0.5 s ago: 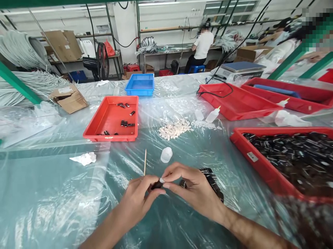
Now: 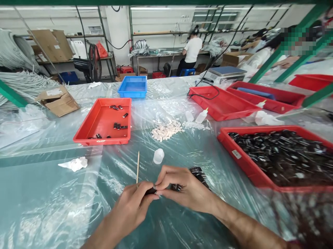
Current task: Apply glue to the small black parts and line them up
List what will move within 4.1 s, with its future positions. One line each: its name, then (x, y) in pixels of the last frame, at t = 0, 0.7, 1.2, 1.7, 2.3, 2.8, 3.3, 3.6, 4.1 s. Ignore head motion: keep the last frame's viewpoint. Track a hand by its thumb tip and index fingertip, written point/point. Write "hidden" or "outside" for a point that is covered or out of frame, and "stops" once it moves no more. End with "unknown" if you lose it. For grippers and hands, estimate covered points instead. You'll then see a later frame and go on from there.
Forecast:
small black plastic shell: (151, 191) (139, 191) (141, 186) (141, 188) (142, 189) (142, 190) (145, 197) (133, 193) (119, 187)
left hand: (152, 194)/(156, 192) (144, 190)/(142, 196) (142, 193)/(140, 186) (143, 192)/(141, 187) (143, 191)/(142, 190) (144, 192)/(144, 192) (146, 197)/(150, 199) (145, 207)/(153, 212) (126, 180)/(123, 177)
right hand: (157, 193)/(158, 196) (190, 123)/(191, 124) (167, 156)/(170, 154) (145, 196)/(149, 191) (147, 193)/(152, 190) (147, 190)/(151, 189) (148, 200)/(150, 195) (148, 207)/(150, 201) (195, 129)/(191, 132)

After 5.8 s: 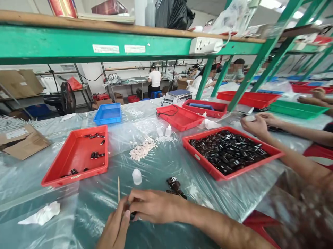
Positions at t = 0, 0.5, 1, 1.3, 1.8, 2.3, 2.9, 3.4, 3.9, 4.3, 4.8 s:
small black plastic shell: hidden hidden (128, 202) (122, 206) (116, 203) (119, 203) (119, 204) (118, 205) (113, 201) (112, 205) (111, 208)
translucent glue bottle: (137, 177) (137, 177) (137, 175) (137, 176) (136, 194) (136, 196) (136, 200) (138, 193) (136, 192) (135, 192) (132, 199)

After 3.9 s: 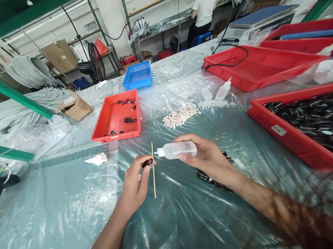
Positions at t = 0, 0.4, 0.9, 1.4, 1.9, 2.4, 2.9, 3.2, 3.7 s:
small black plastic shell: (147, 163) (147, 165) (146, 168) (150, 170) (151, 168) (151, 166) (153, 167) (154, 168) (156, 170)
translucent glue bottle: (176, 161) (173, 160) (171, 166) (173, 168) (181, 141) (177, 140) (173, 142) stops
left hand: (147, 168)/(153, 161) (148, 167)/(147, 166) (148, 166)/(148, 169) (148, 166)/(151, 171) (150, 168)/(149, 170) (153, 170)/(148, 166) (155, 170)/(154, 165) (156, 171)/(158, 166) (158, 175)/(159, 168)

